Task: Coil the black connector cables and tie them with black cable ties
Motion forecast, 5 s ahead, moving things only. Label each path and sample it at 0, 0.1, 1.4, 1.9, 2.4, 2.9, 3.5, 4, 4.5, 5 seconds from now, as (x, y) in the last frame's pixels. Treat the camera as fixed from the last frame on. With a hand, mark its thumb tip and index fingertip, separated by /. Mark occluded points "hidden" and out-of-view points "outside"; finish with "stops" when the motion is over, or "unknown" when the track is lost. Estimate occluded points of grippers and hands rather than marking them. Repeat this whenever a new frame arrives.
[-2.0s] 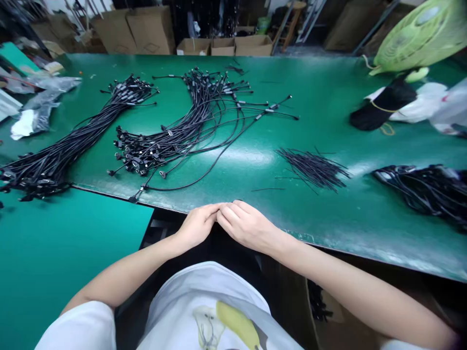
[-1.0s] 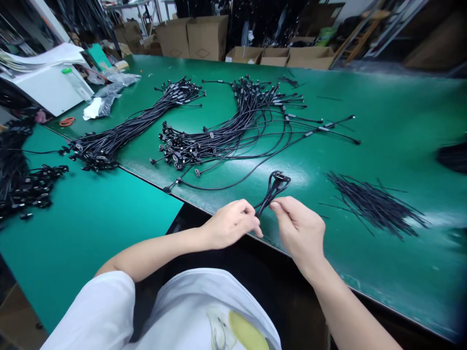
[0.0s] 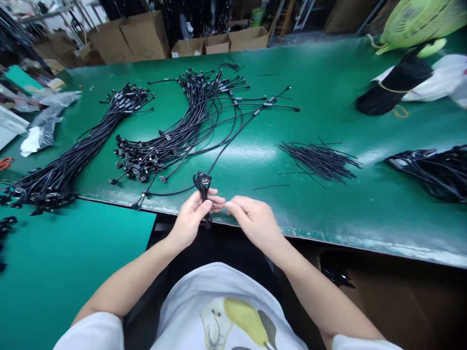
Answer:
black connector cable: (204, 194) (217, 196) outside hidden hidden hidden hidden hidden hidden hidden
black connector cable: (221, 152) (221, 152) (221, 152) (204, 166) (211, 179) (223, 196) (206, 200) (211, 199) (211, 205) (209, 207)
left hand: (214, 201)/(219, 192) (222, 205)/(224, 200) unknown
right hand: (224, 202)/(227, 210) (225, 201)/(228, 183) outside (268, 116)/(265, 125) unknown

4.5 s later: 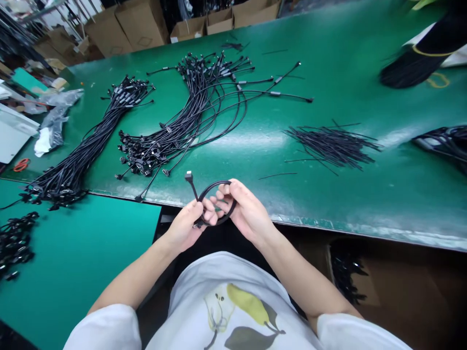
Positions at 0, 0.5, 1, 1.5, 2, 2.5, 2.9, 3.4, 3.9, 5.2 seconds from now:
black connector cable: (215, 197) (213, 199) (210, 200) (223, 204) (229, 216) (223, 233) (222, 202) (226, 200) (228, 201) hidden
left hand: (203, 203)/(211, 214) (196, 196)/(204, 216) (206, 206)/(205, 223) (221, 224)/(227, 228) (223, 217)/(226, 234) (230, 225)/(225, 241) (228, 211)/(226, 222) (230, 202)/(231, 212) (229, 205)/(228, 209) (221, 209)/(226, 189)
right hand: (232, 183)/(229, 193) (224, 184)/(218, 192) (222, 186)/(225, 191) (231, 178)/(211, 189) (242, 171)/(227, 194) (237, 226)/(242, 229) (278, 186)/(270, 184) (288, 174)/(286, 168) (287, 174)/(288, 177) (230, 209)/(230, 209)

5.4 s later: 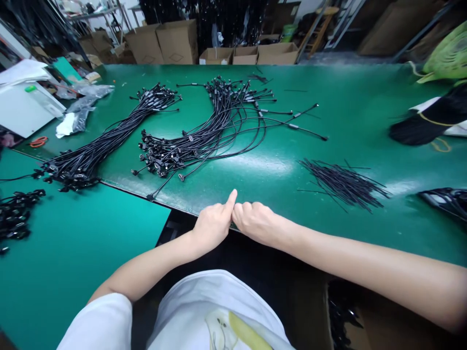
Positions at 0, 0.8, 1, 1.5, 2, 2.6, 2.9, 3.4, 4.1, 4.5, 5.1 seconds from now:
black connector cable: hidden (234, 212) (240, 213) (236, 221) (228, 211) (252, 213) (249, 207) outside hidden hidden hidden
left hand: (228, 212)/(234, 194) (225, 181)/(238, 208) (246, 228)/(238, 234) (234, 223)/(237, 216) (234, 212)/(240, 204) (256, 223)/(249, 231) (239, 200)/(235, 225) unknown
right hand: (243, 212)/(240, 214) (241, 211)/(241, 221) (241, 207)/(245, 218) (233, 212)/(238, 225) (235, 220)/(231, 223) (265, 192)/(245, 198) (269, 193)/(250, 192) outside (288, 165)/(279, 168) (239, 134)/(233, 125) (271, 97)/(260, 102)

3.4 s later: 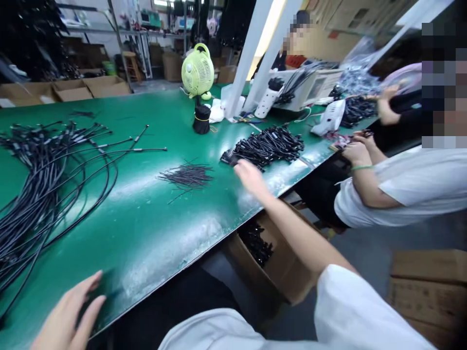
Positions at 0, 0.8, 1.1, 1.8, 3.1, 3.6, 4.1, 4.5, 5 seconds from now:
black connector cable: hidden hidden hidden (27, 222) hidden (67, 331) (23, 300) outside (82, 325)
right hand: (235, 165)/(235, 171) (132, 201)/(132, 205) (64, 197)/(50, 190) (57, 153)/(54, 158) (37, 130)/(60, 137) (69, 341)/(94, 314) (148, 278)/(148, 272) (151, 251)/(153, 250) outside/(92, 316)

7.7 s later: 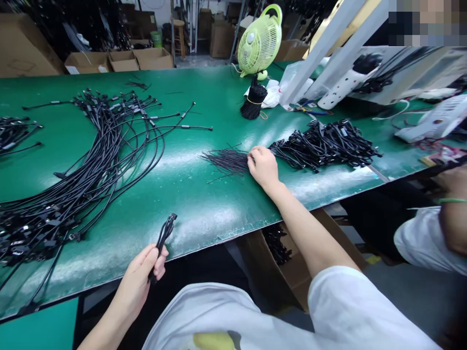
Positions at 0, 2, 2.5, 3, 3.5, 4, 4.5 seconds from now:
black connector cable: (163, 239) hidden (143, 250) (149, 307) (166, 282) (162, 242) (164, 246)
black cable tie: (247, 157) hidden hidden hidden hidden (165, 250) hidden
left hand: (160, 245)/(166, 254) (121, 248)/(137, 238) (139, 255)/(155, 248) (121, 266)/(162, 249) (161, 268)/(168, 245) (168, 267)/(151, 228) (169, 255)/(168, 228)

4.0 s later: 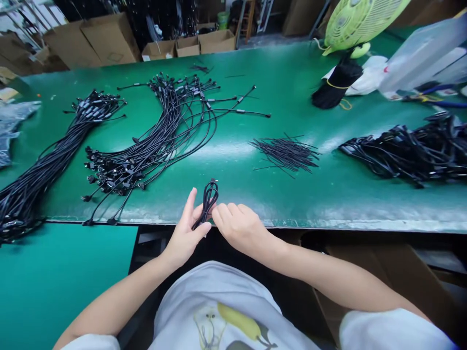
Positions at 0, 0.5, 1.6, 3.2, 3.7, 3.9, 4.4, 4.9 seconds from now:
black connector cable: hidden hidden hidden hidden (144, 173) (128, 157) (152, 198) (175, 197)
left hand: (212, 223)/(199, 192) (211, 217)/(211, 198) (208, 206)/(205, 207) (122, 198)/(118, 185) (88, 227)/(96, 219) (52, 229)/(63, 241) (145, 215)/(154, 209) (149, 221)/(162, 223)
right hand: (218, 214)/(220, 221) (213, 217)/(211, 202) (210, 208)/(209, 192) (275, 141)/(272, 146) (165, 154)/(165, 154) (192, 91)/(200, 100) (177, 216)/(185, 216) (201, 175)/(214, 167)

